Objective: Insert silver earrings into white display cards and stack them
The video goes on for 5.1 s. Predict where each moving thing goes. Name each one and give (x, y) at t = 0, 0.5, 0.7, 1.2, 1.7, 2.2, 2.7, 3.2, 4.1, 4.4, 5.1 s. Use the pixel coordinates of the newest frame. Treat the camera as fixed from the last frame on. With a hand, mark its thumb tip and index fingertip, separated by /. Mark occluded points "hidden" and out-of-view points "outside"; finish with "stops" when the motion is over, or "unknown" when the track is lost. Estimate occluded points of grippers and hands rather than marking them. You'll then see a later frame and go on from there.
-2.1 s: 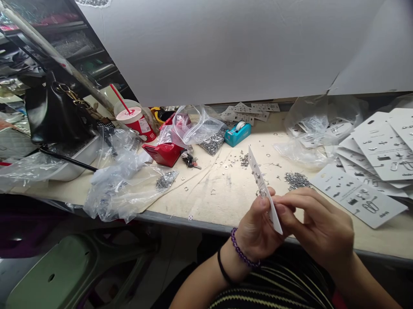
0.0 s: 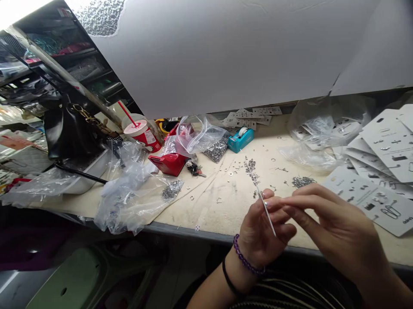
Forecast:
white earring display card: (265, 209) (266, 196) (267, 196) (269, 194) (278, 195) (280, 197) (288, 194) (240, 169) (246, 185) (262, 196) (269, 196)
left hand: (260, 205)/(266, 197) (266, 207)/(272, 196) (267, 208)/(272, 198) (277, 208)/(280, 209) (283, 207)/(288, 206) (281, 208)/(287, 207) (296, 206)/(297, 206) (248, 184)/(245, 173) (254, 194)/(255, 190) (262, 200)/(266, 201) (272, 208)/(273, 208)
right hand: (289, 209)/(280, 205) (288, 212)/(277, 208) (286, 212)/(278, 209) (295, 219)/(284, 214) (298, 218)/(284, 211) (295, 213)/(291, 214) (304, 211)/(304, 216) (291, 182)/(287, 182) (280, 183)/(281, 187) (279, 206)/(276, 208) (284, 210)/(281, 211)

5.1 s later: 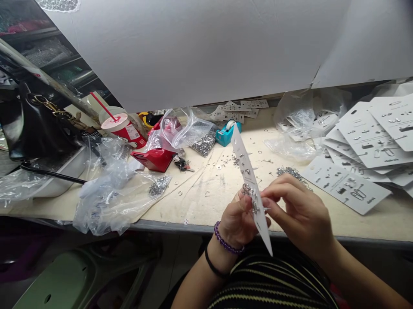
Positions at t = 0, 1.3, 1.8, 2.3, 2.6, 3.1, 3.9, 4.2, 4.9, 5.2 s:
white earring display card: (251, 187) (275, 199) (273, 196) (272, 166) (299, 223) (304, 234) (304, 242) (301, 258) (298, 273) (299, 270)
left hand: (253, 199)/(255, 198) (265, 209)/(265, 199) (273, 204)/(269, 197) (266, 191)/(260, 186) (263, 197)/(262, 184) (266, 202)/(267, 190) (269, 209)/(274, 205) (273, 221)/(275, 217) (278, 242)/(268, 234) (284, 244)/(271, 229)
right hand: (265, 199)/(261, 201) (272, 211)/(272, 214) (271, 203)/(271, 210) (298, 189)/(286, 178) (302, 200)/(295, 194) (312, 204)/(300, 203) (313, 218)/(303, 216) (306, 197)/(293, 203) (275, 217)/(278, 227) (277, 217)/(279, 226)

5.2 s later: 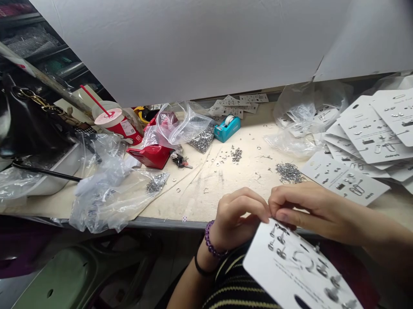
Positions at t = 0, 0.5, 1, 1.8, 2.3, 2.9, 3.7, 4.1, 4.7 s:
white earring display card: (298, 268) (254, 161) (290, 203) (273, 152) (262, 116) (250, 117) (250, 113) stops
white earring display card: (344, 178) (344, 178) (344, 178) (344, 178) (344, 178) (344, 178) (344, 178) (361, 175) (300, 169)
left hand: (283, 243)/(270, 227) (248, 178)/(239, 173) (253, 189)/(251, 188) (247, 182)/(242, 172) (244, 185)/(247, 180) (248, 187)/(253, 185) unknown
right hand: (277, 215)/(278, 223) (275, 180)/(263, 173) (273, 191)/(277, 176) (281, 176)/(278, 171) (271, 122)/(272, 121) (262, 113)/(260, 111) (385, 154)/(383, 148) (361, 181)/(361, 177) (306, 191)/(314, 169)

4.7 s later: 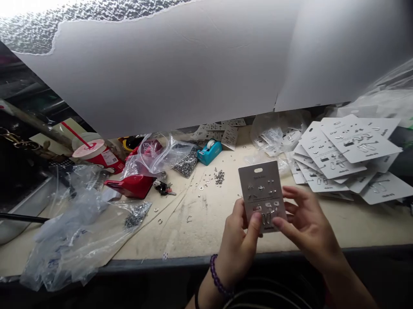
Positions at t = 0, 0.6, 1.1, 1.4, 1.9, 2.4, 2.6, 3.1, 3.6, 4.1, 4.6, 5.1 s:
white earring display card: (263, 197) (256, 199) (251, 200) (250, 202) (242, 197) (190, 179) (185, 180) (201, 187) (192, 207) (199, 207) (252, 186) (312, 193)
left hand: (259, 215)/(259, 203) (252, 211)/(253, 201) (246, 214)/(248, 205) (245, 214)/(247, 205) (239, 210)/(238, 201) (200, 196)/(195, 189) (191, 197)/(191, 192) (200, 199)/(202, 188) (199, 202)/(210, 196) (208, 205)/(216, 200) (239, 209)/(237, 195) (238, 214)/(244, 206)
right hand: (276, 214)/(281, 192) (274, 210)/(276, 189) (275, 212)/(267, 203) (271, 214)/(263, 205) (275, 204)/(270, 199) (251, 184)/(249, 188) (234, 179)/(231, 182) (229, 177)/(228, 181) (248, 171)/(247, 174) (240, 182)/(241, 186) (274, 195)/(269, 191) (297, 173)/(299, 160)

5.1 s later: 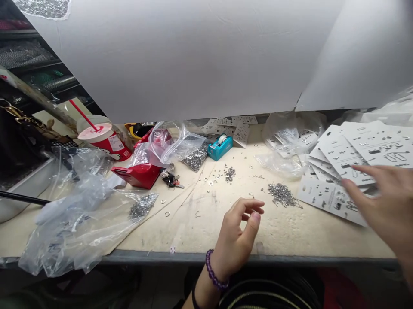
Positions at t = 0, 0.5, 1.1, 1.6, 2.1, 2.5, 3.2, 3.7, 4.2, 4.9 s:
white earring display card: (241, 134) (243, 132) (246, 169) (243, 194) (345, 161) (336, 171) stops
white earring display card: hidden hidden hidden hidden hidden (229, 119) (238, 126) (263, 187) (269, 198) (243, 220)
left hand: (258, 213)/(264, 205) (243, 202)/(250, 199) (246, 202)/(245, 184) (246, 202)/(237, 181) (246, 204)/(236, 176) (224, 192)/(227, 185) (231, 205)/(241, 199) (242, 197)/(252, 198) (249, 201)/(253, 192) (243, 200)/(277, 200)
right hand: (323, 175)/(323, 162) (251, 139)/(244, 135) (268, 190)/(265, 181) (269, 208)/(266, 199) (364, 195)/(353, 189) (263, 141)/(260, 143) (256, 127)/(254, 131) (285, 198)/(272, 195) (290, 225)/(281, 215) (268, 267)/(256, 258)

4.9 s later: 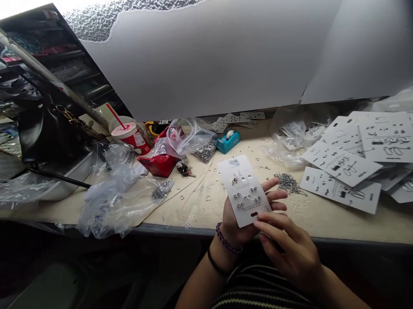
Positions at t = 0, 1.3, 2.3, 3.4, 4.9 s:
white earring display card: (244, 190) (287, 209) (233, 163) (227, 159) (272, 165)
left hand: (246, 181)/(277, 181) (266, 201)/(258, 210) (224, 172)/(225, 177) (224, 172)/(223, 171) (263, 182)/(262, 182)
right hand: (267, 235)/(256, 225) (305, 210)/(301, 211) (381, 169)/(386, 164) (281, 167)/(278, 169) (308, 188)/(307, 195)

